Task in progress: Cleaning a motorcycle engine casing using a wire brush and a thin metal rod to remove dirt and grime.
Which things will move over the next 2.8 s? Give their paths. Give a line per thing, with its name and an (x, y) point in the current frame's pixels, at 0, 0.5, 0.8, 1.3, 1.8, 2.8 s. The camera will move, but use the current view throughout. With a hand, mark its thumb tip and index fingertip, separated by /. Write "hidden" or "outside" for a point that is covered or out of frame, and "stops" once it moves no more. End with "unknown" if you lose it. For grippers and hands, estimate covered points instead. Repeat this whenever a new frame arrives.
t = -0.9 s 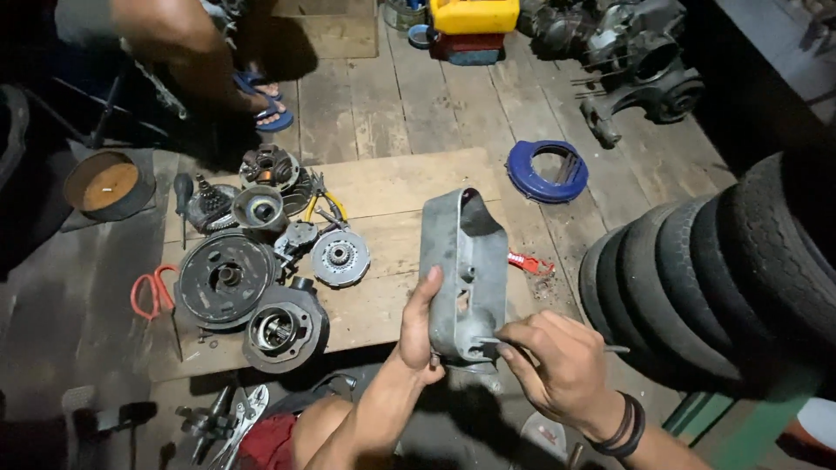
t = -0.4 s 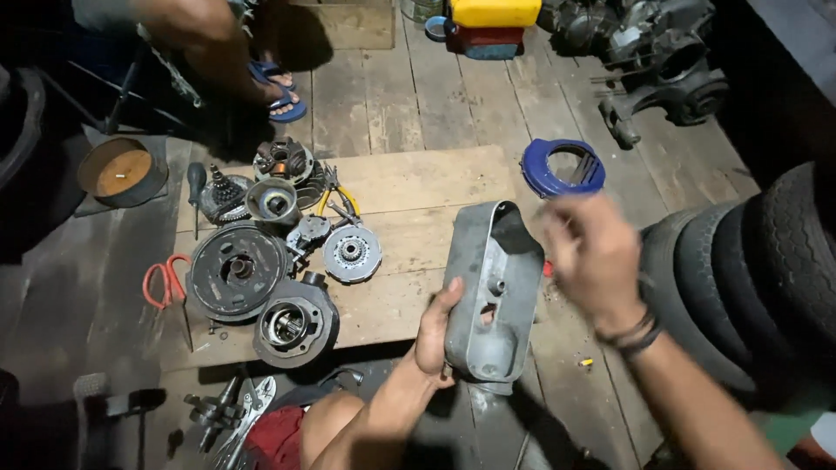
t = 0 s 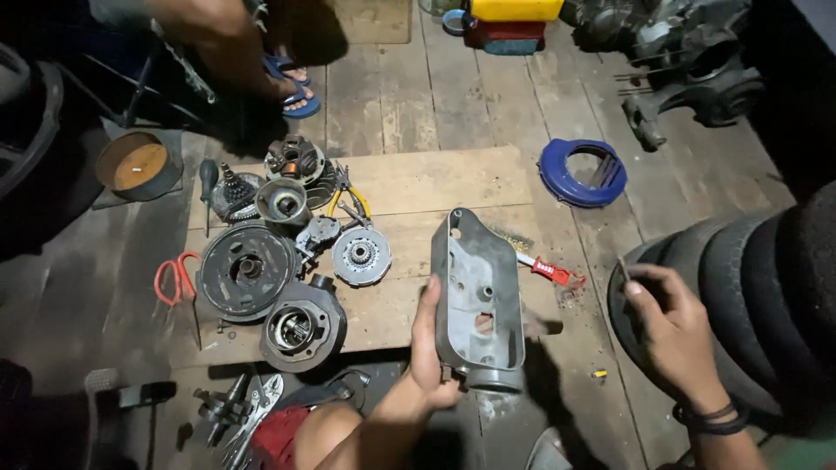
gray metal engine casing: (478, 303) (470, 280) (470, 275) (472, 292) (441, 279) (462, 293)
thin metal rod: (627, 275) (594, 284) (577, 275) (703, 323) (621, 347) (544, 340)
left hand: (437, 277)/(499, 275) (425, 263)/(494, 253) (431, 262)/(500, 256) (430, 272)/(499, 261) (396, 272)/(450, 249) (442, 282)/(465, 272)
right hand: (634, 286)/(627, 275) (602, 287)/(595, 286) (585, 280)/(577, 276) (638, 283)/(639, 257) (552, 286)/(571, 273) (485, 301)/(496, 295)

